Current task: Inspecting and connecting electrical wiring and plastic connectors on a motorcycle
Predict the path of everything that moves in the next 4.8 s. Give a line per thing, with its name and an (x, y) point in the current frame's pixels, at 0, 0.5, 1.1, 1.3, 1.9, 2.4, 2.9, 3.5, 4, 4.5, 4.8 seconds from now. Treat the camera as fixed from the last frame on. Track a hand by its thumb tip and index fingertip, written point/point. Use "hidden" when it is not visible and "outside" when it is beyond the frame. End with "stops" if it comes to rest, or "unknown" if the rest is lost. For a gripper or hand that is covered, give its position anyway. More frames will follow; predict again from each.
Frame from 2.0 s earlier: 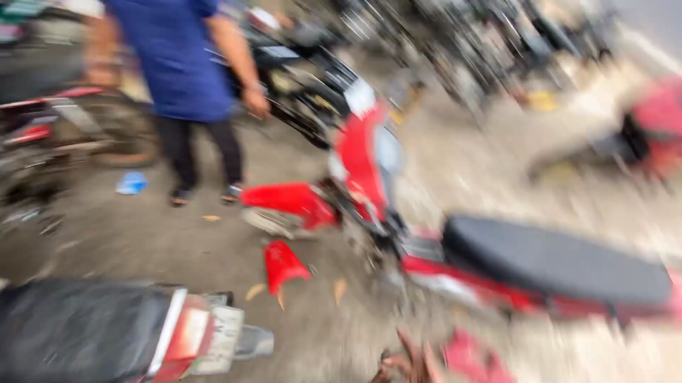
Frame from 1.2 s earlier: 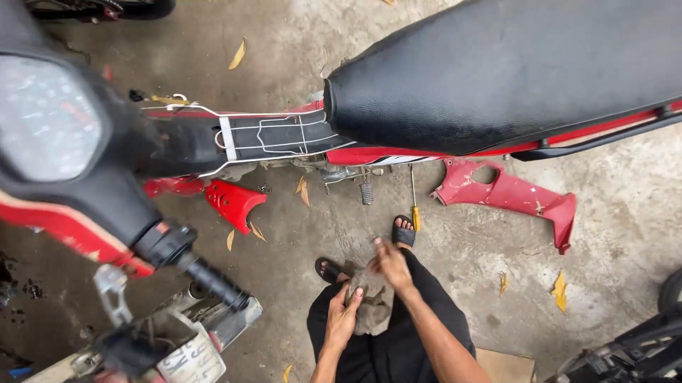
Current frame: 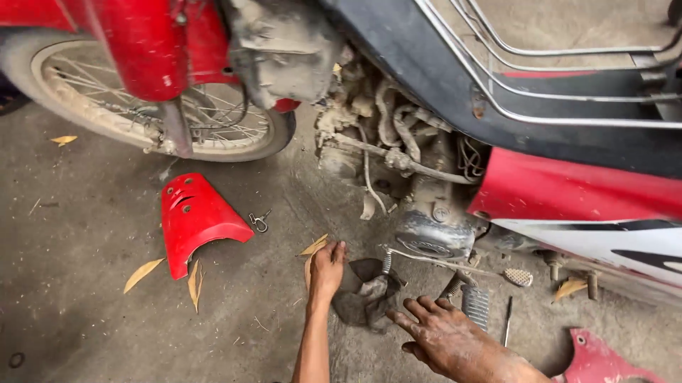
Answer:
bundle of thin dusty wires: (470, 160) (470, 160) (453, 225) (457, 224) (453, 222) (450, 224) (440, 231) (443, 237) (447, 239) (449, 244) (445, 236)
left hand: (342, 243)/(345, 256) (474, 353)/(483, 318) (434, 218)/(432, 226) (448, 226)/(444, 229) (422, 210)/(417, 221) (419, 208)/(414, 216) (426, 225)/(425, 225) (431, 232)/(436, 225) (454, 247)/(461, 241) (454, 262)/(460, 256) (451, 251)/(457, 251)
right hand: (403, 347)/(390, 314) (436, 342)/(406, 305) (472, 268)/(478, 257) (466, 264)/(474, 256) (451, 263)/(461, 237) (402, 276)/(448, 244) (435, 267)/(439, 261) (452, 269)/(459, 285) (459, 275)/(458, 281) (465, 271)/(463, 273) (469, 264)/(473, 253)

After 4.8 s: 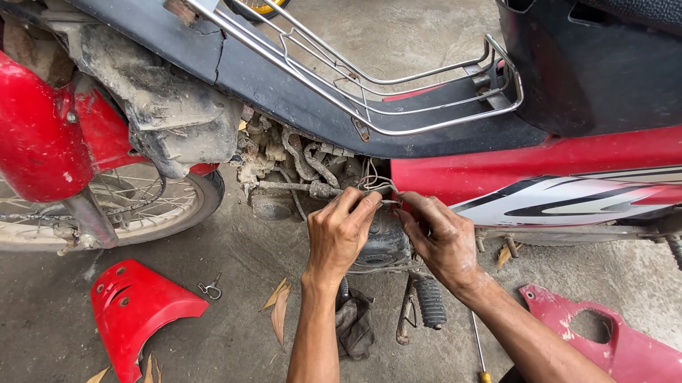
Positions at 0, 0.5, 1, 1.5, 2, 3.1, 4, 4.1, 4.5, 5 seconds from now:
bundle of thin dusty wires: (378, 186) (377, 186) (376, 188) (375, 193) (373, 191) (366, 178) (375, 188) stops
left hand: (374, 202)/(380, 201) (380, 213)/(390, 206) (383, 214)/(390, 211) (347, 209)/(348, 203) (317, 233)/(323, 232) (325, 228)/(331, 229) (356, 228)/(361, 228) (357, 233)/(362, 231) (334, 232)/(338, 227) (332, 229)/(334, 226)
right hand: (399, 211)/(398, 198) (394, 210)/(390, 209) (394, 216)/(391, 216) (386, 228)/(383, 226) (393, 230)/(383, 230) (376, 207)/(367, 206) (384, 230)/(381, 223) (379, 235)/(377, 230) (381, 232)/(384, 237) (380, 240)/(383, 248)

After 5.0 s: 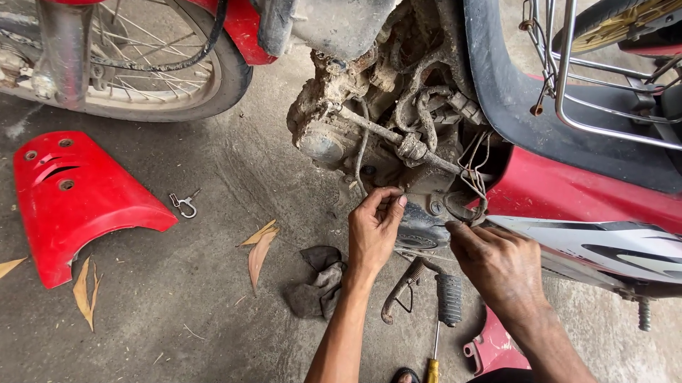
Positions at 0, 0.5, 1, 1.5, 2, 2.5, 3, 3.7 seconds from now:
bundle of thin dusty wires: (474, 174) (472, 176) (471, 174) (485, 179) (485, 174) (495, 161) (503, 161) (486, 168)
left hand: (403, 198)/(402, 195) (405, 200)/(403, 195) (420, 201)/(419, 189) (482, 189)/(493, 174) (466, 180)/(477, 177) (466, 179)/(479, 175) (481, 182)/(502, 176) (453, 186)/(455, 200)
right hand: (457, 231)/(457, 240) (458, 230)/(454, 232) (452, 235)/(445, 224) (474, 239)/(467, 236) (484, 241)/(473, 235) (500, 193)/(499, 186) (499, 192)/(501, 187) (487, 202)/(487, 200)

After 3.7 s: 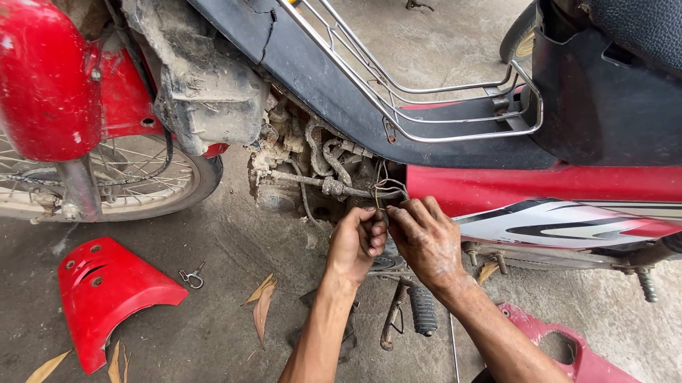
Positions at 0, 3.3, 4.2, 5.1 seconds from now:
left hand: (370, 209)/(376, 220) outside outside outside
right hand: (392, 215)/(389, 214) outside outside outside

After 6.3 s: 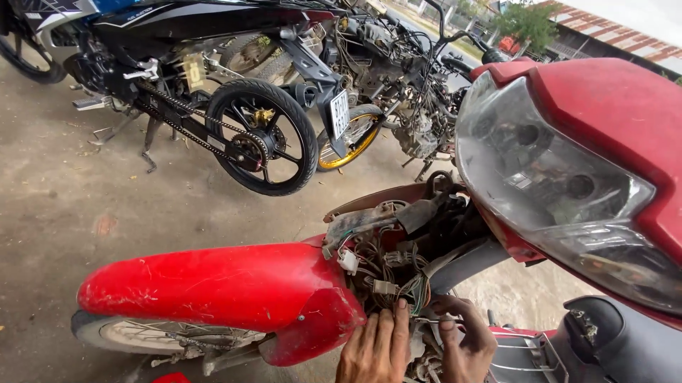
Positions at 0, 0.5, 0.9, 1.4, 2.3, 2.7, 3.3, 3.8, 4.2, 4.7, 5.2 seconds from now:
white plastic connector with colored wires: (405, 303) (403, 312) (384, 284) (375, 282) (371, 271) (370, 279) (372, 286) (377, 296) (375, 292) (380, 272) (383, 264)
left hand: (407, 322)/(399, 301) (404, 303)/(407, 289) (394, 269)/(390, 259) (388, 288)/(388, 273) (382, 269)/(382, 260) (379, 268)/(381, 259) (381, 279)/(387, 269) (388, 292)/(393, 280) (386, 284)/(391, 276) (386, 259)/(382, 258) (389, 255)/(375, 256)
right hand: (442, 318)/(437, 300) (417, 304)/(419, 289) (410, 313)/(412, 301) (366, 330)/(381, 300) (375, 313)/(375, 303) (381, 301)/(379, 298) (394, 306)/(384, 307) (405, 291)/(402, 293) (434, 288)/(412, 302) (368, 301)/(375, 294) (384, 291)/(376, 292)

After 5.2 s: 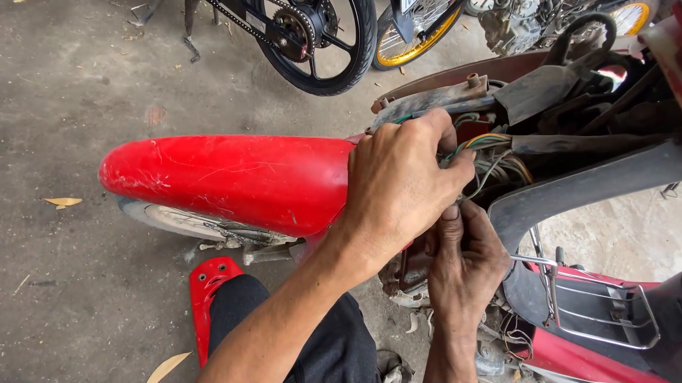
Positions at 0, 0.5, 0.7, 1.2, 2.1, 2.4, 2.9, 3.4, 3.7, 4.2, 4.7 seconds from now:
white plastic connector with colored wires: (452, 170) (453, 181) (449, 183) (449, 176) (451, 183) (449, 179) (449, 184) (465, 184) (450, 198) (467, 225) (483, 228)
left hand: (468, 154)/(446, 153) (449, 180)/(452, 167) (445, 206)/(450, 163) (456, 191)/(445, 165) (466, 155)/(452, 165) (464, 154)/(452, 163) (466, 166)/(452, 172) (446, 181)/(446, 181) (442, 193)/(474, 168) (484, 220)/(488, 208) (480, 223)/(479, 220)
right hand: (449, 205)/(437, 205) (460, 206)/(441, 217) (453, 208)/(435, 219) (449, 232)/(456, 213) (453, 202)/(442, 205) (436, 213)/(442, 202) (445, 218)/(441, 205) (424, 208)/(464, 192) (422, 209)/(450, 196) (444, 233)/(436, 232) (501, 221)/(477, 241)

